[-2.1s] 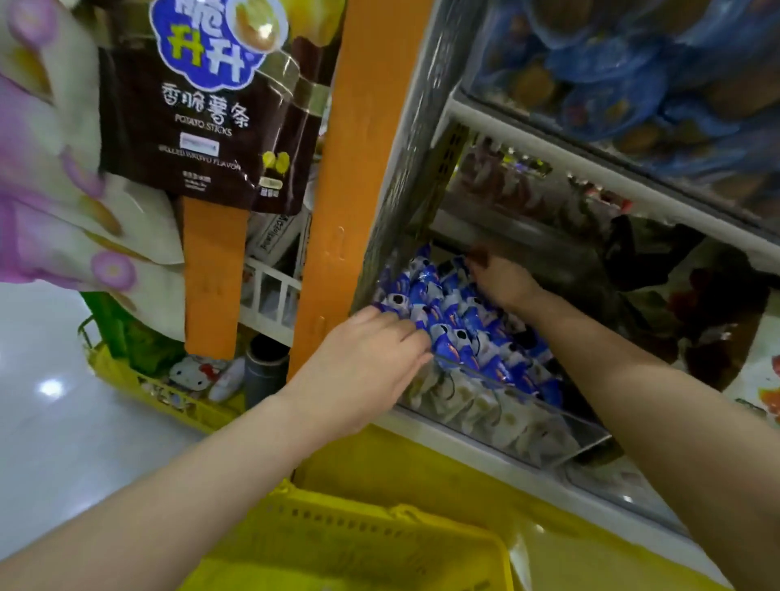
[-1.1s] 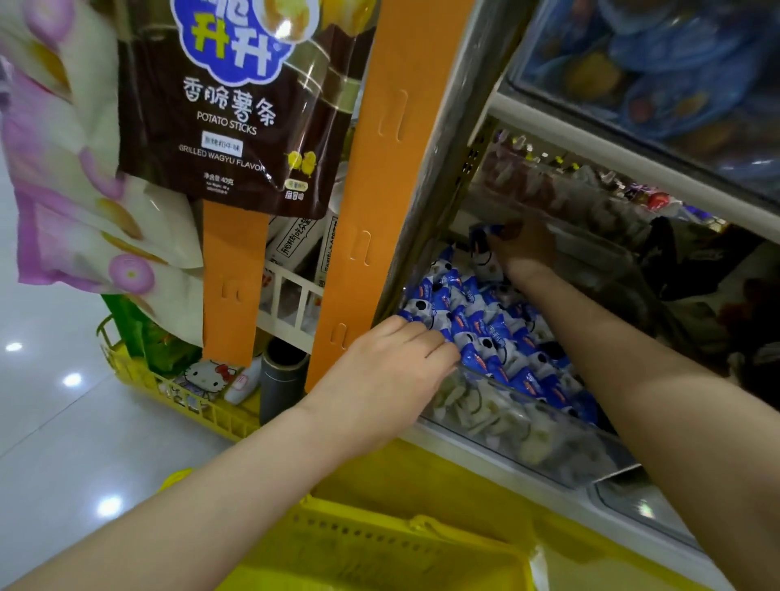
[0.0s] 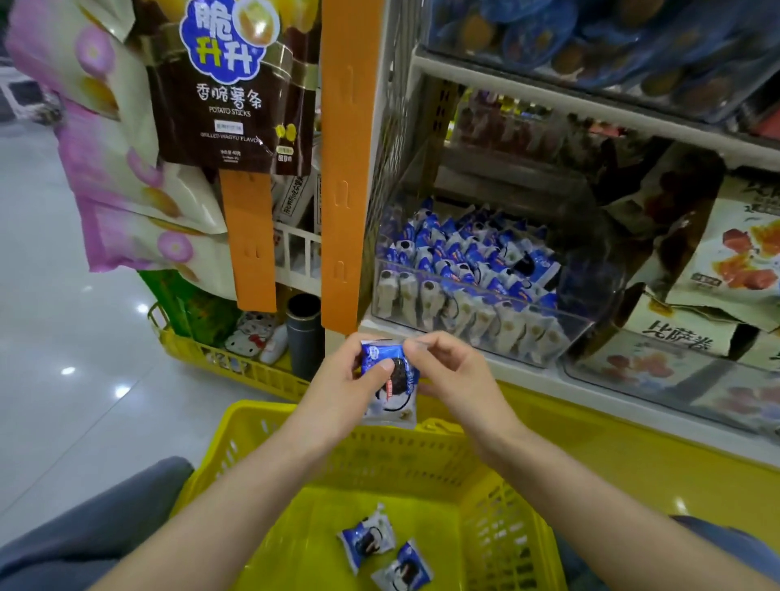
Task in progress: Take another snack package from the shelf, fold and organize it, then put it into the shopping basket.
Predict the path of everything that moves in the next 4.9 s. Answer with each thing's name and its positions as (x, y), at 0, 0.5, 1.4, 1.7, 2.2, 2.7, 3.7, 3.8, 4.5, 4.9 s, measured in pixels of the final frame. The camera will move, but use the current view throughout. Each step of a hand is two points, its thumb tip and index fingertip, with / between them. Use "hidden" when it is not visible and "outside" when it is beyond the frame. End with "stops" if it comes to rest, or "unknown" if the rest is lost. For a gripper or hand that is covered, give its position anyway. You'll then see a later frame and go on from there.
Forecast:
blue and white cookie packet: (389, 381) (394, 398) (389, 388) (404, 423) (410, 361) (386, 365) (404, 353) (404, 347) (403, 355) (495, 230)
left hand: (390, 357)/(401, 347) (391, 357)/(400, 376) (379, 349)/(386, 362) (389, 361)/(395, 377) (372, 348)/(363, 345) (386, 358)/(401, 349) (393, 353)/(383, 340) (403, 361)/(403, 345) (398, 335)/(411, 310) (437, 237)/(438, 209)
right hand: (403, 343)/(400, 354) (402, 362)/(404, 371) (393, 378)/(393, 348) (395, 367)/(397, 370) (393, 367)/(409, 346) (386, 375)/(396, 343) (405, 361)/(395, 346) (407, 354)/(394, 342) (403, 369)/(409, 322) (491, 226)/(494, 221)

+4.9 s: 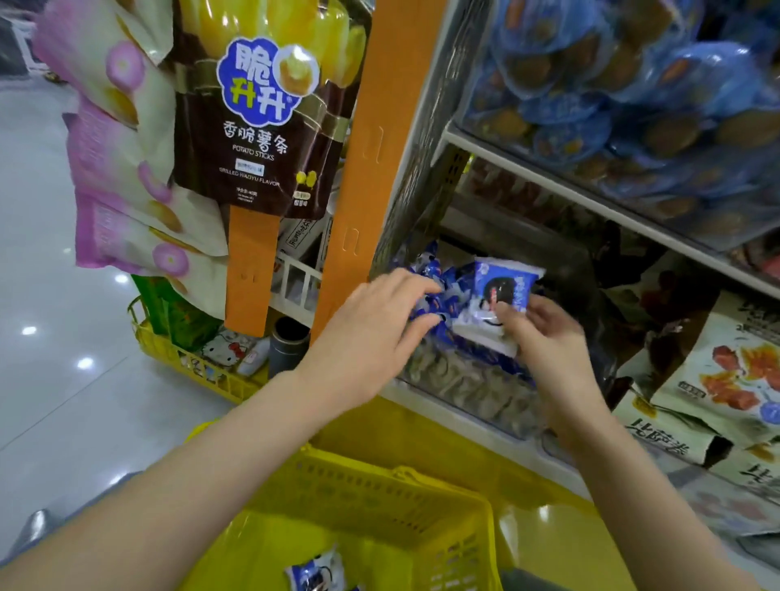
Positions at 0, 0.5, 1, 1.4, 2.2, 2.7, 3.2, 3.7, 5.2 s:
blue and white cookie packet: (497, 303) (463, 251) hidden hidden hidden hidden hidden hidden hidden
blue and white cookie packet: hidden hidden hidden hidden (459, 302) (372, 466) (374, 453) (373, 437) (375, 442)
left hand: (440, 310)/(445, 279) (427, 330)/(416, 343) (429, 328)/(420, 340) (428, 327)/(418, 339) (401, 325)/(415, 309) (375, 424)/(381, 419) (379, 422)/(373, 430) (364, 398)/(369, 413) (382, 413)/(389, 408)
right hand: (493, 299)/(497, 294) (458, 248)/(464, 247) (456, 234)/(452, 246) (459, 256)/(465, 263) (482, 283)/(492, 276) (392, 421)/(385, 437) (396, 415)/(396, 423) (392, 415)/(392, 396) (369, 435)/(376, 408)

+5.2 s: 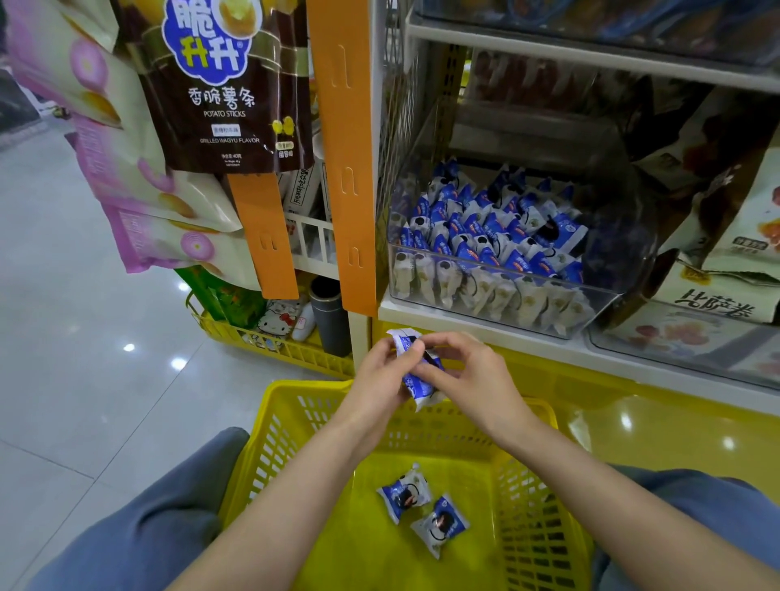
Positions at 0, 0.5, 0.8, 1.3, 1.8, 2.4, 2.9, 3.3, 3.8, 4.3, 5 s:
blue and white cookie packet: (418, 367) (418, 353) (431, 354) (422, 321) (464, 266) (496, 150) hidden hidden hidden hidden hidden
blue and white cookie packet: hidden hidden hidden hidden hidden hidden hidden hidden (493, 146) (432, 331) (421, 390)
left hand: (419, 340)/(426, 335) (420, 337)/(420, 323) (429, 333)/(411, 316) (414, 334)/(408, 315) (451, 261)/(457, 199) (451, 253)/(444, 258) (449, 249)/(443, 261) (450, 253)/(445, 262) (451, 255)/(447, 257) (413, 301)/(421, 307) (419, 344)/(429, 358)
right hand: (410, 361)/(412, 337) (433, 343)/(416, 335) (438, 335)/(421, 339) (421, 339)/(419, 315) (461, 279)/(462, 255) (494, 153)/(510, 147) (481, 153)/(475, 169) (492, 171)/(503, 180) (499, 128)/(503, 133) (442, 314)/(448, 304) (424, 358)/(429, 360)

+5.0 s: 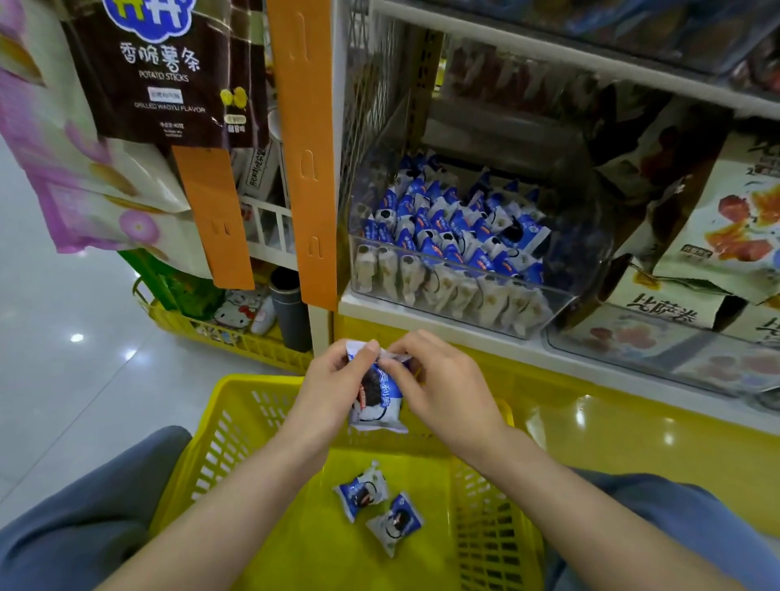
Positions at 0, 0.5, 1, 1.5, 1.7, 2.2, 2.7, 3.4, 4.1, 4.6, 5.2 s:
blue and white cookie packet: (377, 388) (393, 358) (382, 399) (395, 407) (405, 352) (373, 343) (388, 348) (393, 348) (376, 354) (380, 343) (493, 176)
left hand: (377, 340)/(387, 355) (353, 328)/(369, 334) (381, 348)/(383, 370) (389, 350)/(393, 360) (396, 363)/(388, 356) (364, 339)/(385, 338) (373, 340)/(392, 322) (371, 348)/(374, 324) (356, 331)/(356, 344) (356, 317)/(373, 317) (411, 199)/(422, 198)
right hand: (381, 354)/(386, 357) (396, 387)/(402, 360) (390, 363)/(389, 368) (394, 361)/(396, 359) (430, 315)/(428, 321) (387, 373)/(384, 350) (392, 339)/(386, 332) (376, 344)/(400, 337) (359, 358)/(372, 341) (358, 369)/(386, 306) (495, 187)/(490, 183)

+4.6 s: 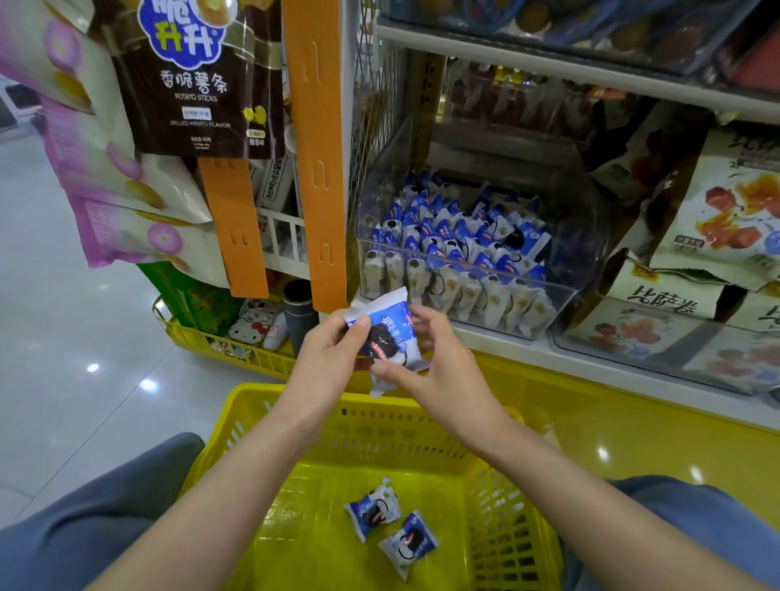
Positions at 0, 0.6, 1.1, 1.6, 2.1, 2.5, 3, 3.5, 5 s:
blue and white cookie packet: (388, 339) (490, 181) (460, 179) hidden hidden hidden hidden hidden hidden
blue and white cookie packet: hidden hidden hidden hidden (476, 166) (427, 205) (376, 349) (385, 343) (379, 305)
left hand: (365, 314)/(381, 315) (414, 200)/(425, 201) (421, 246)/(414, 268) (422, 245)/(419, 265) (421, 240)/(423, 263) (386, 226)/(380, 213) (375, 299)/(377, 314) (393, 305)/(395, 315) (362, 291)/(381, 293)
right hand: (367, 362)/(394, 304) (493, 191)/(488, 188) (464, 188)/(469, 185) (487, 175)/(492, 179) (476, 148)/(480, 144) (433, 178)/(439, 168) (381, 321)/(383, 322) (399, 311)/(400, 310) (390, 329)/(391, 304)

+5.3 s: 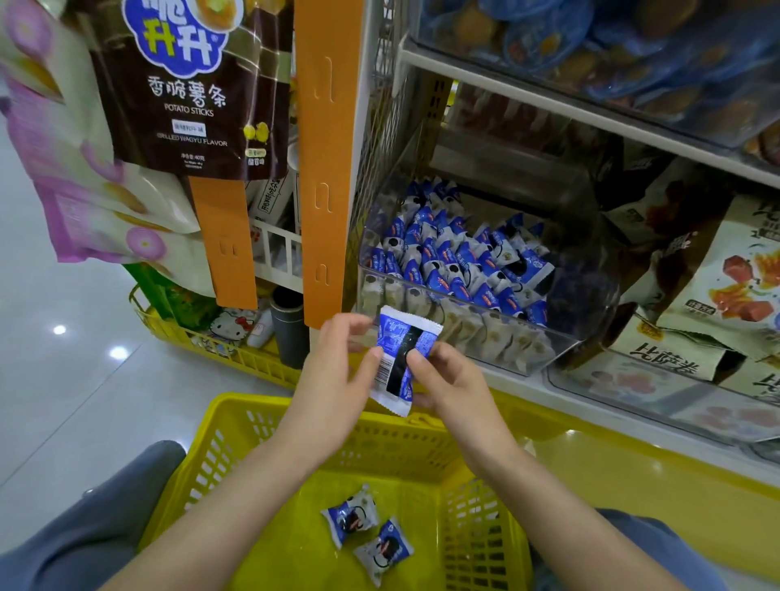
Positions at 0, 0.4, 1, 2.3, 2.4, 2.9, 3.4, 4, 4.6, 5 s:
blue and white cookie packet: (401, 358) (407, 359) (392, 339) hidden hidden hidden hidden hidden hidden hidden
blue and white cookie packet: hidden hidden hidden hidden hidden hidden (472, 190) (416, 334) (410, 306) (395, 316)
left hand: (379, 342)/(379, 320) (391, 359)/(404, 335) (378, 319)/(394, 316) (425, 284)/(419, 298) (425, 284)/(418, 297) (423, 284)/(419, 299) (424, 263)/(438, 250) (401, 311)/(405, 316) (410, 310)/(415, 298) (383, 302)/(404, 288)
right hand: (406, 352)/(394, 346) (403, 355)/(406, 356) (396, 358)/(417, 300) (478, 201)/(481, 194) (501, 187)/(500, 186) (509, 219)/(518, 224) (483, 173)/(485, 155) (432, 294)/(425, 313) (398, 340)/(410, 291) (370, 375)/(389, 287)

